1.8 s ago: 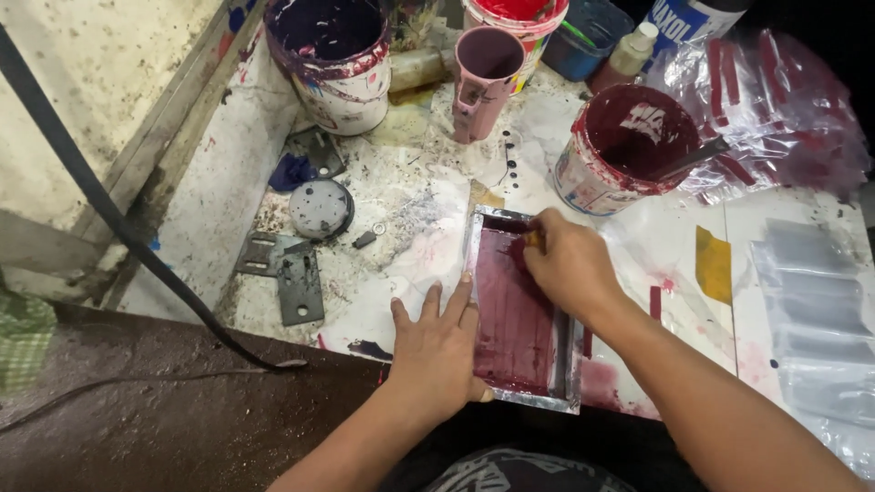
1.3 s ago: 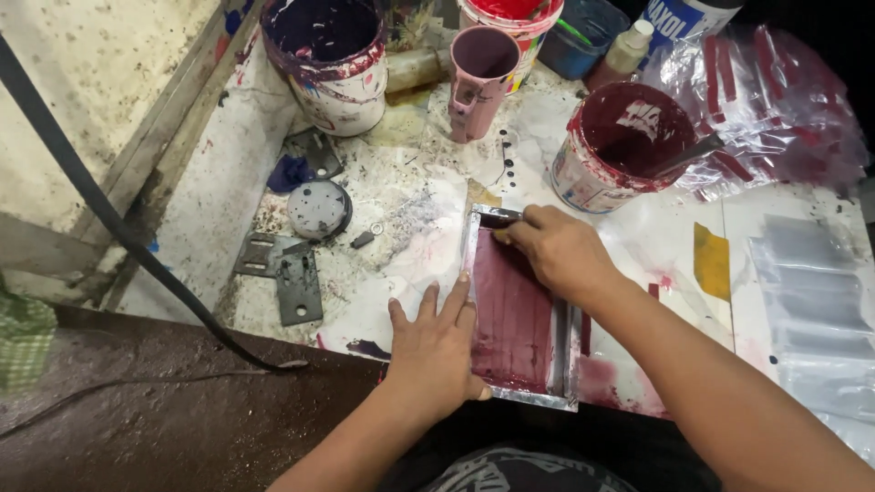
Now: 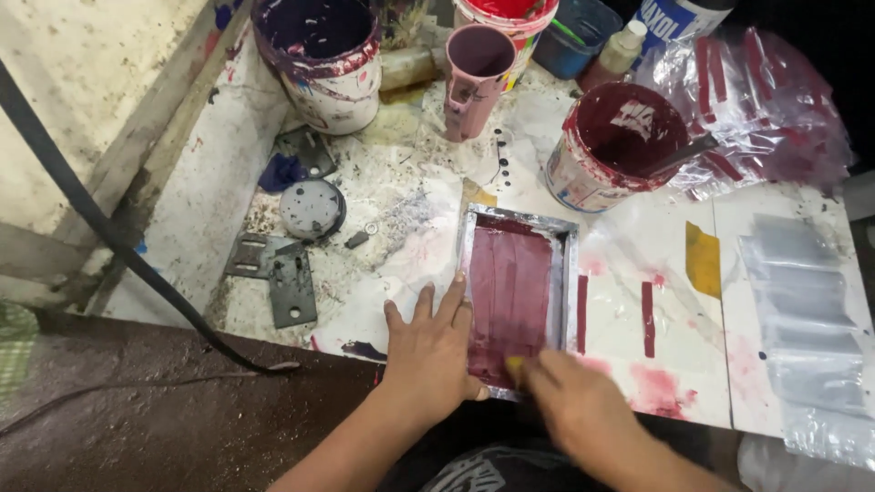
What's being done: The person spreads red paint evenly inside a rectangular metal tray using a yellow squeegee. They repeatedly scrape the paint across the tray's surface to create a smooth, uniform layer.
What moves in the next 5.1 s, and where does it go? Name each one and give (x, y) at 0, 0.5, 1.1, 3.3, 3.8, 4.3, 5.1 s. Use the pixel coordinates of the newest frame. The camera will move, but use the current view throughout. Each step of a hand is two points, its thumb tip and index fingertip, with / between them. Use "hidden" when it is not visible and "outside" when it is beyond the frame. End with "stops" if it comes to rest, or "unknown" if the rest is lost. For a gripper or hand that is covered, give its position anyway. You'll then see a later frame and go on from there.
rectangular metal tray (printing screen) with red paint: (515, 303) (516, 307) (518, 309) (517, 310) (514, 306) (513, 311) (482, 288)
yellow squeegee: (517, 366) (513, 230) (510, 237) (504, 390) stops
left hand: (488, 396)/(465, 313) (489, 395)/(465, 314) (489, 398)/(468, 307) (487, 309)/(461, 280) (482, 306)/(453, 275) (474, 302)/(445, 295) (426, 283)/(423, 293)
right hand: (533, 385)/(522, 361) (526, 237)/(526, 232) (513, 240)/(519, 242) unknown

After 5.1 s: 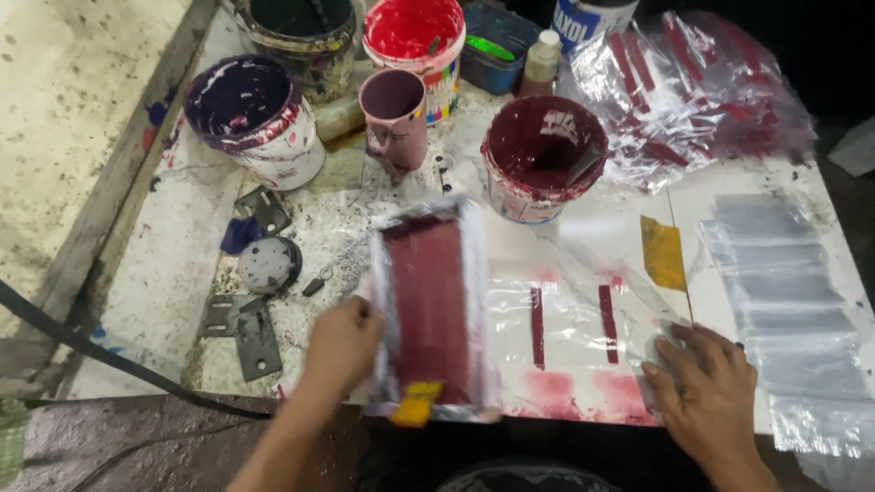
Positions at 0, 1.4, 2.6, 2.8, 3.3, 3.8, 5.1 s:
rectangular metal tray (printing screen) with red paint: (431, 312) (330, 267) (327, 275) stops
clear plastic sheet with red stripes: (540, 328) (540, 328) (551, 312) (604, 275) (740, 96) (704, 39) (693, 57)
left hand: (373, 316)/(375, 325) (257, 269)/(266, 265) (411, 299)/(426, 286) (454, 252)/(455, 254) (586, 50)/(590, 47) (575, 26)/(580, 33) (689, 41)/(668, 36)
right hand: (651, 365)/(657, 343) (656, 366)/(676, 334) (699, 350)/(695, 345) (774, 328)/(774, 319) outside (843, 13)/(836, 20) (809, 327)/(824, 294)

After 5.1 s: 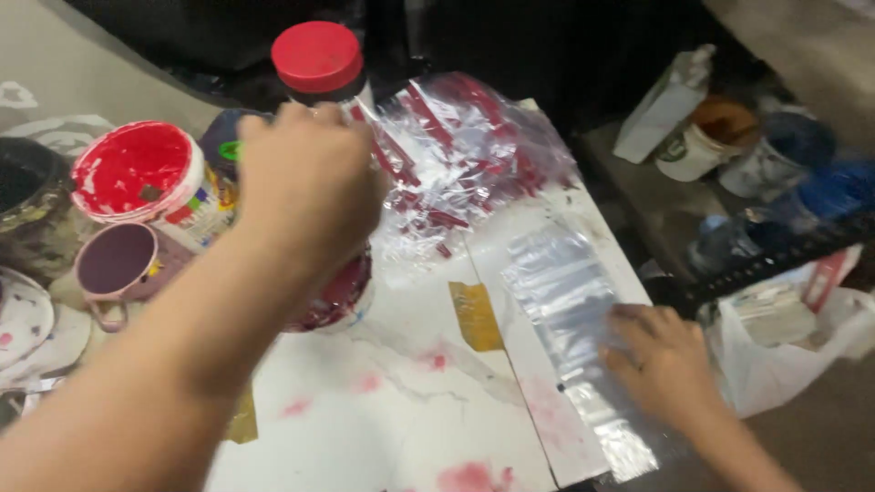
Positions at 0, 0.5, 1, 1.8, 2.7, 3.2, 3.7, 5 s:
blank clear plastic sheet: (577, 342) (580, 339) (593, 356) (439, 437) (372, 441) (395, 434) (392, 432) (386, 436)
left hand: (358, 166)/(350, 157) (559, 312)/(552, 305) (605, 347)/(597, 364) (332, 417)/(312, 418) outside/(213, 478) outside/(290, 442) outside/(285, 460) outside/(286, 452)
right hand: (603, 352)/(605, 318) (621, 383)/(618, 374) (640, 375)/(637, 367) (550, 485)/(534, 460) (481, 389)/(482, 337) (490, 385)/(486, 336) (485, 380)/(485, 334) (465, 461)/(470, 395)

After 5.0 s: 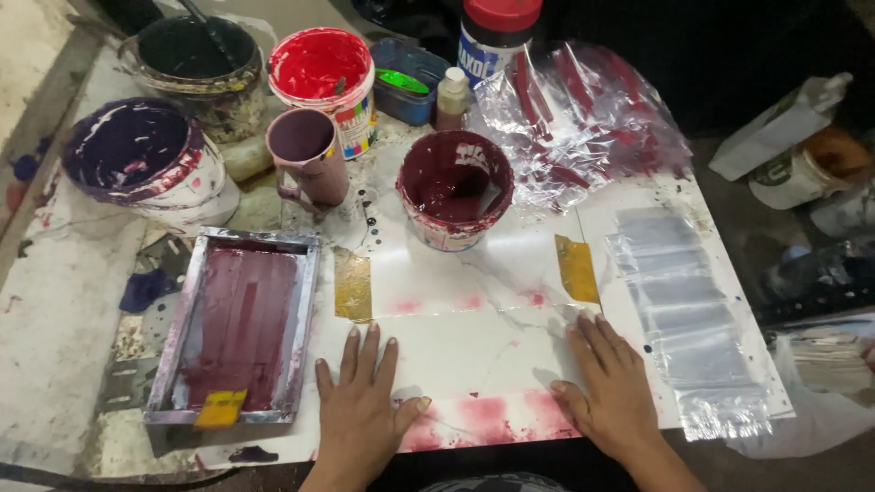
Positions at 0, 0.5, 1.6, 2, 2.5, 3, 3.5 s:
right hand: (556, 384)/(568, 332) (553, 384)/(568, 334) (552, 393)/(559, 345) (572, 379)/(586, 335) (547, 381)/(564, 324) (555, 373)/(575, 321) (559, 372)/(578, 322)

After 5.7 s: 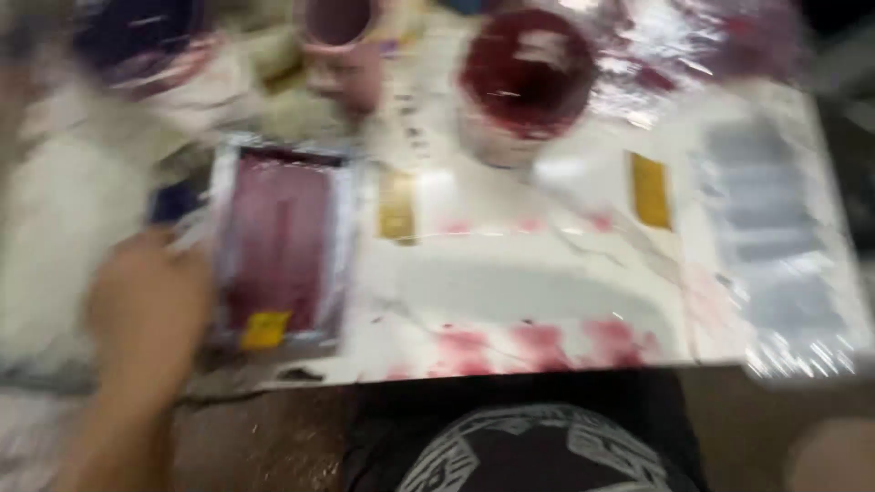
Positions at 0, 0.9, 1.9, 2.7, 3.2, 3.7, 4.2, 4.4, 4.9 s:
rectangular metal tray (printing screen) with red paint: (280, 243) (293, 237) (589, 293) (611, 279) (612, 281) stops
left hand: (263, 224)/(247, 214) (227, 243)/(216, 243) (524, 304)/(515, 311) (557, 288)/(546, 295) stops
right hand: (544, 339)/(471, 308) (366, 289)/(359, 256) (676, 343)/(666, 303) (706, 369)/(699, 336) (703, 374)/(698, 336) (704, 375)/(701, 339) stops

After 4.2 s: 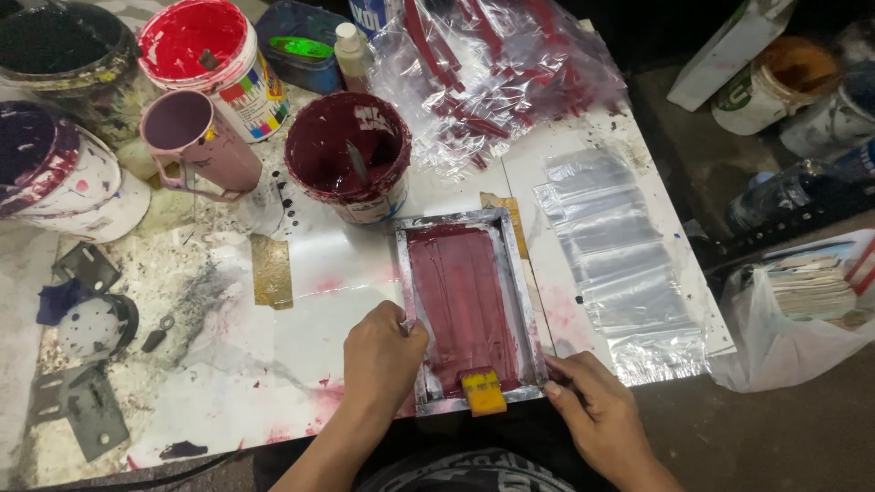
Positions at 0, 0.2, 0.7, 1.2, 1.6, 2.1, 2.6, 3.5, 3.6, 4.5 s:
left hand: (412, 327)/(404, 334) (411, 328)/(403, 337) (411, 330)/(405, 338) (410, 333)/(401, 334) (413, 332)/(406, 335) (412, 331)/(405, 335) (413, 330)/(406, 332) (413, 330)/(406, 337) (413, 331)/(408, 336) (340, 353)/(338, 339)
right hand: (551, 388)/(545, 354) (551, 389)/(545, 355) (550, 392)/(543, 360) (554, 400)/(543, 374) (555, 396)/(546, 370) (554, 395)/(546, 369) (554, 396)/(545, 370) (553, 396)/(544, 372) (554, 395)/(543, 371) (558, 387)/(554, 362)

